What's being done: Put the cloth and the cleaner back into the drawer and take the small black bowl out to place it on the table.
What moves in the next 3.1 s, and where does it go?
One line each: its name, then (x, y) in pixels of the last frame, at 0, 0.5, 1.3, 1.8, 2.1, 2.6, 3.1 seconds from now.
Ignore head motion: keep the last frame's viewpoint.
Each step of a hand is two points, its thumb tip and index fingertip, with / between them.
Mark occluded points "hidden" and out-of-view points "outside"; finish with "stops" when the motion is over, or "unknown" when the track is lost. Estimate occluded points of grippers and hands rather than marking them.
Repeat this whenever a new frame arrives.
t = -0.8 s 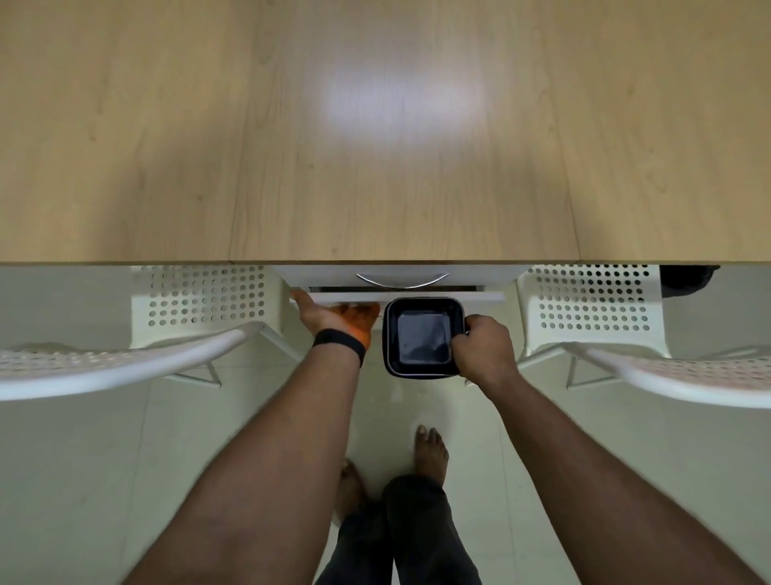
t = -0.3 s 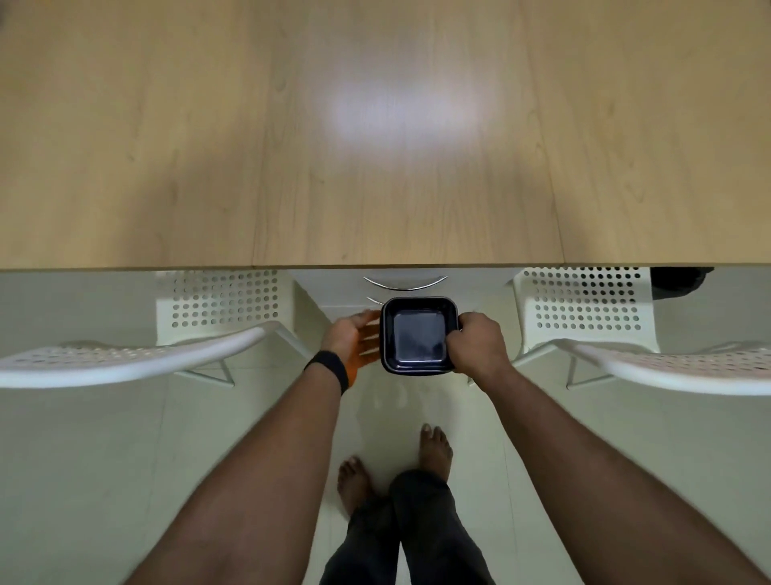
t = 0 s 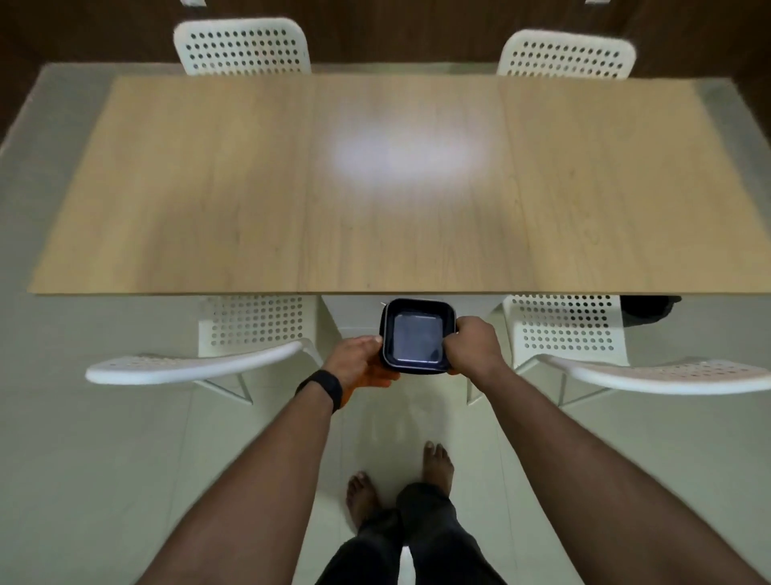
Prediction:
small black square bowl: (418, 335) (402, 272) (436, 150) (443, 158) (441, 152) (445, 146) (446, 142)
small black square bowl: (417, 339) (401, 276) (385, 170) (384, 164) (387, 168) (381, 156) (381, 149)
left hand: (382, 339)/(393, 351) (366, 285)/(372, 297) (355, 176)/(360, 187) (389, 181)/(360, 146) (391, 197)/(394, 138) (381, 187)/(387, 126) (397, 182)/(389, 119)
right hand: (459, 348)/(449, 349) (450, 278)/(455, 276) (458, 157)/(464, 158) (455, 154)/(476, 156) (430, 179)/(429, 127) (438, 173)/(433, 120) (435, 172)/(435, 111)

